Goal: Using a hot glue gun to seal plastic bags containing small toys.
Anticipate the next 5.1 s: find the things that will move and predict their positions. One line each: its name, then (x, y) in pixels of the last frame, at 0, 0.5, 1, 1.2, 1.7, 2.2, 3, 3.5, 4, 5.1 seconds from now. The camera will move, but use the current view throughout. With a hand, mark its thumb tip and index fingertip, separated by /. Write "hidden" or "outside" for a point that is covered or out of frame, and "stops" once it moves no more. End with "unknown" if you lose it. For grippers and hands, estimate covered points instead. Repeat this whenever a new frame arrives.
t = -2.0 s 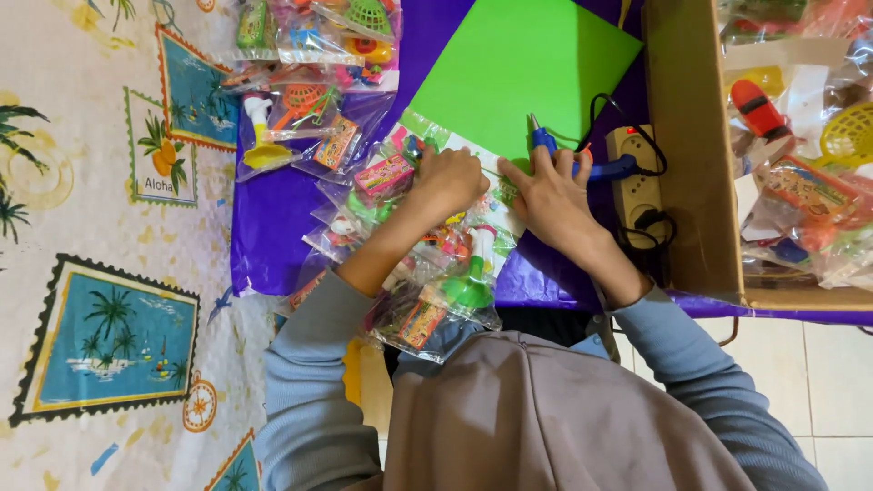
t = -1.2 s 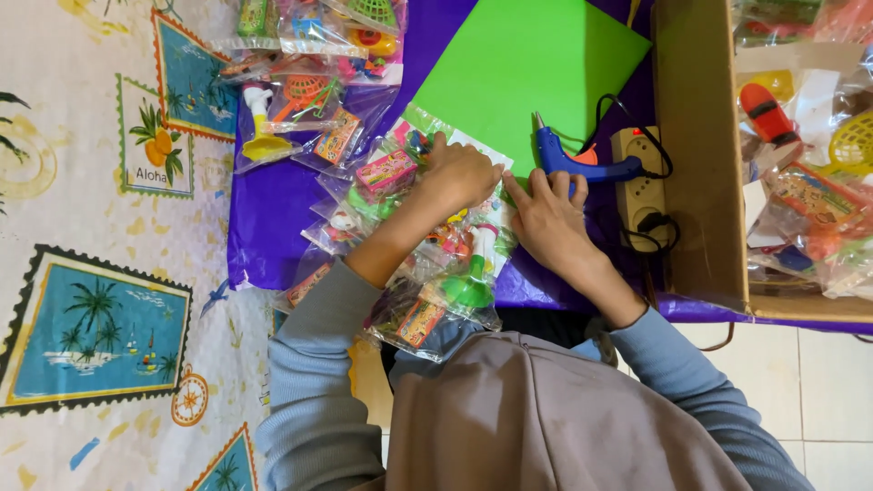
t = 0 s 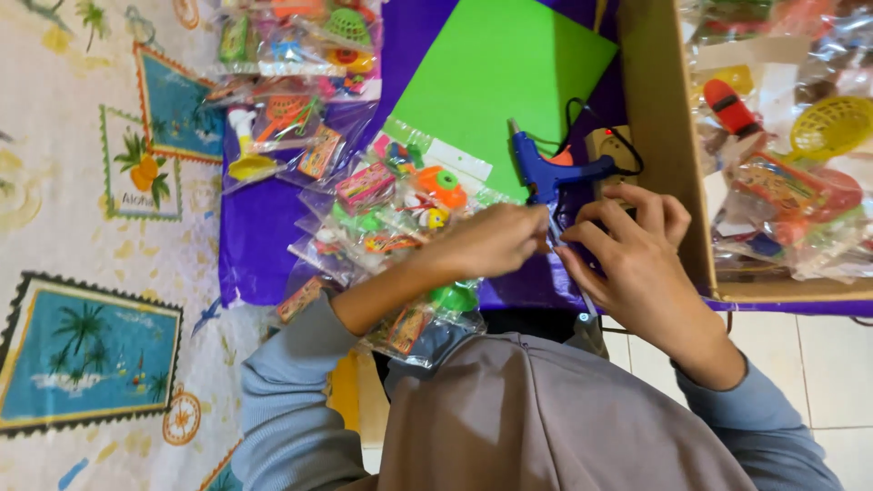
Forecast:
toy bag with red scoop: (823, 194) (823, 194) (823, 194) (823, 194) (815, 203) (790, 218) outside outside (772, 175) (508, 179)
toy bag with orange carton: (777, 184) (777, 184) (777, 184) (746, 201) (717, 96) stops
left hand: (531, 246)/(537, 234) (638, 267)/(639, 263) (712, 227)/(719, 221) (721, 213)/(728, 208) (710, 223)/(725, 218) (737, 233)/(741, 225) (726, 225)/(732, 224) (733, 234)/(718, 238) (631, 236)/(635, 230) (510, 140)/(494, 123)
right hand: (560, 245)/(573, 242) (679, 248)/(686, 241) (788, 221)/(828, 177) (759, 245)/(784, 190) (802, 229)/(815, 203) (782, 271)/(786, 231) (823, 217)/(846, 186) (834, 238)/(859, 199) (743, 304)/(743, 271) (514, 262)/(518, 241)

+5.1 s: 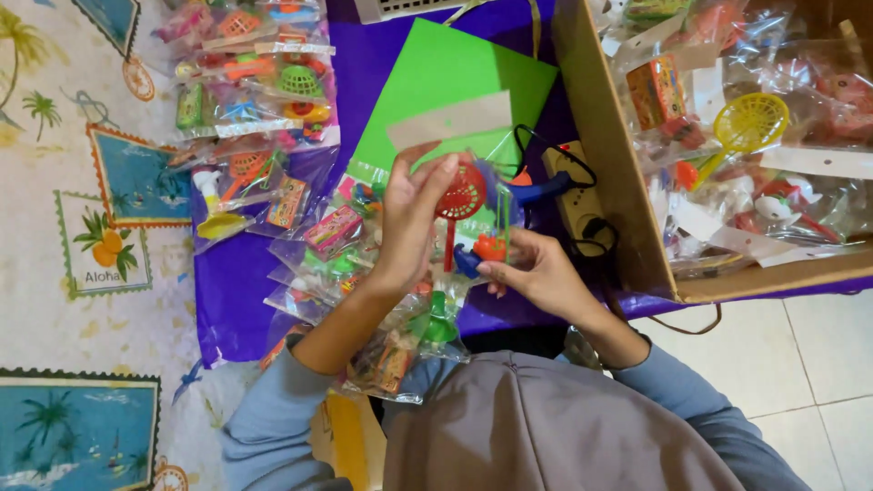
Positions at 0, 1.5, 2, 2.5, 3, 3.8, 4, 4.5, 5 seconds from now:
blue hot glue gun: (525, 194) (499, 206) (486, 216) (479, 217) (484, 215) (488, 215) stops
toy bag with red scoop: (464, 195) (381, 255) stops
left hand: (453, 160)/(440, 145) (361, 190)/(371, 196) (365, 196)/(377, 196) stops
right hand: (484, 274)/(486, 254) (511, 227)/(505, 203) (498, 228)/(495, 210) (492, 226)/(488, 209) (496, 223)/(493, 209) (501, 221)/(501, 212) (503, 223)/(506, 215) stops

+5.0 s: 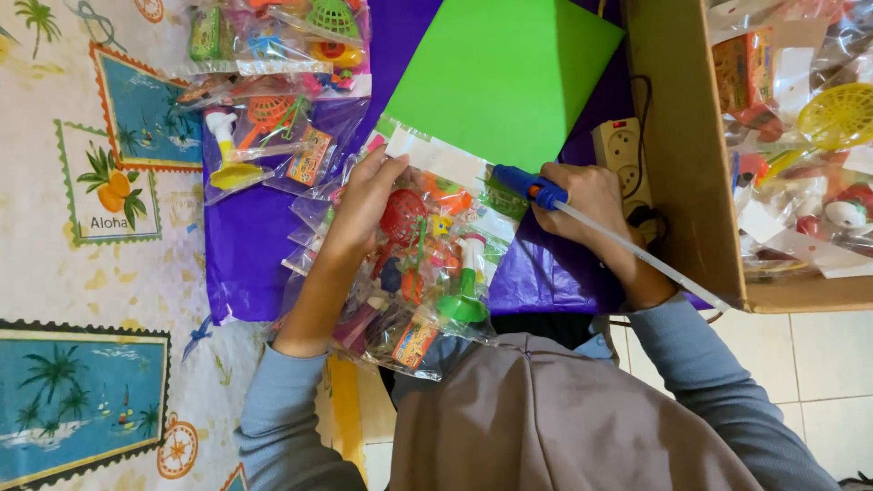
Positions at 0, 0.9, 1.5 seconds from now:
blue hot glue gun: (529, 185) (540, 185) (574, 165)
toy bag with red scoop: (408, 222) (409, 220) (437, 216)
left hand: (400, 159)/(411, 154) (399, 152)/(409, 152) (446, 153)/(455, 153)
right hand: (542, 204)/(550, 193) (550, 204)/(559, 192) (571, 198)/(574, 178)

